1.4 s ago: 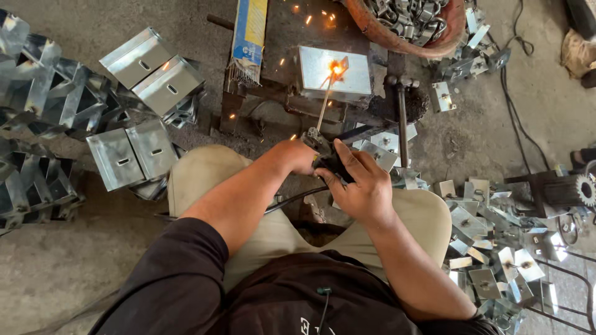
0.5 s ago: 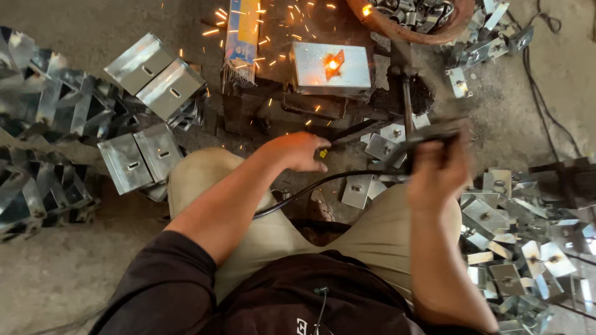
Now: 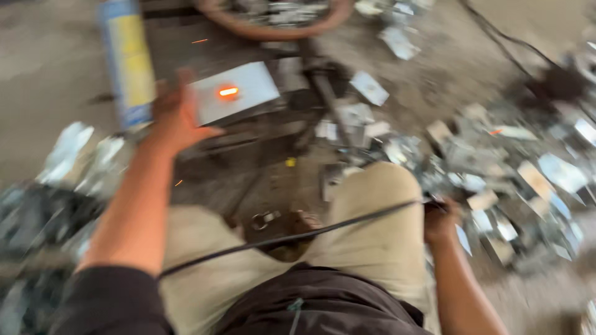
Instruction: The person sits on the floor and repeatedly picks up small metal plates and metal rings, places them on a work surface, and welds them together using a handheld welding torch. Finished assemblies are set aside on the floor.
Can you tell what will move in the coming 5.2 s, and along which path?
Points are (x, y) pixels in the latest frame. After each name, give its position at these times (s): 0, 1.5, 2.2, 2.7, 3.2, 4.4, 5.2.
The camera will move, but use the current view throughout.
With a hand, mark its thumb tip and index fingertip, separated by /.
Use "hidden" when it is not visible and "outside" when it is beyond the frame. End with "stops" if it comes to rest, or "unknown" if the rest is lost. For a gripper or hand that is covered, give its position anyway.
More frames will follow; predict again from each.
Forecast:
metal plate with welded ring: (233, 93) outside hidden hidden hidden hidden hidden
slotted metal plate: (102, 166) (102, 166) (102, 166) (104, 168) (99, 215) (229, 143) (248, 147)
left hand: (216, 134)/(180, 69) (184, 193)/(178, 174) (146, 221)/(133, 215) (116, 198)/(116, 192) (86, 198)/(97, 182) (237, 190)/(228, 170) (303, 40)/(279, 19)
right hand: (444, 195)/(435, 195) (460, 183)/(456, 191) (370, 138)/(373, 140) (338, 144)/(338, 144) (344, 126)/(343, 122) (275, 161)/(275, 144) (283, 159)/(277, 149)

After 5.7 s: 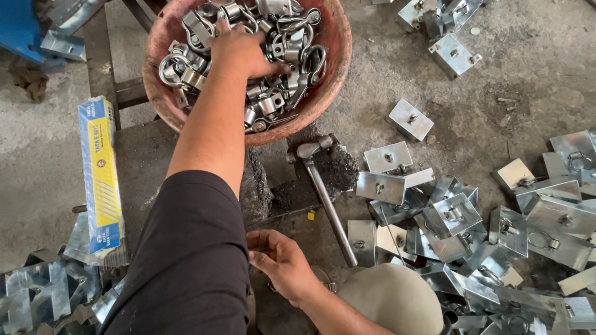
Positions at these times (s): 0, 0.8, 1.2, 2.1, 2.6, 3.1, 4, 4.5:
bunch of metal rings: hidden hidden hidden hidden hidden hidden (235, 36) (191, 76)
left hand: (289, 72)/(261, 38) (239, 112)/(242, 76) (239, 132)/(245, 91) (254, 133)/(261, 120) (309, 49)/outside (286, 36)/(282, 18) (224, 45)/(221, 22) (196, 103)/(188, 75)
right hand: (250, 252)/(245, 239) (252, 246)/(251, 234) (254, 245)/(252, 234) (254, 245)/(251, 235) (257, 241)/(250, 231) (259, 240)/(251, 232) (262, 239)/(259, 231) (262, 243)/(259, 234)

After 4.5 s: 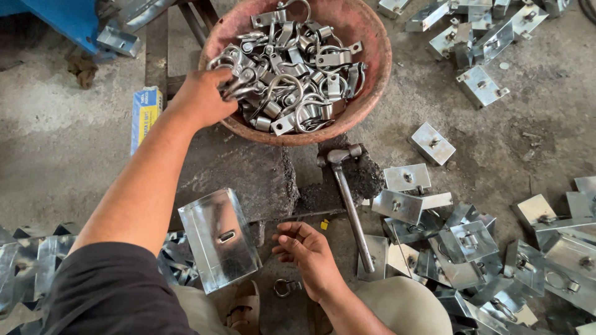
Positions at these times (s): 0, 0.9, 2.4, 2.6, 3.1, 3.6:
metal ring with clamp: hidden hidden (308, 88) (301, 82) (277, 70) (180, 206)
left hand: (237, 103)/(233, 78) (331, 76)/(323, 33) (324, 124)/(313, 106) (326, 117)/(311, 98) (279, 83)/(281, 66) (163, 191)/(170, 186)
right hand: (283, 237)/(280, 229) (285, 228)/(280, 224) (293, 225)/(291, 217) (291, 228)/(288, 219) (290, 224)/(288, 215) (286, 217)/(284, 207)

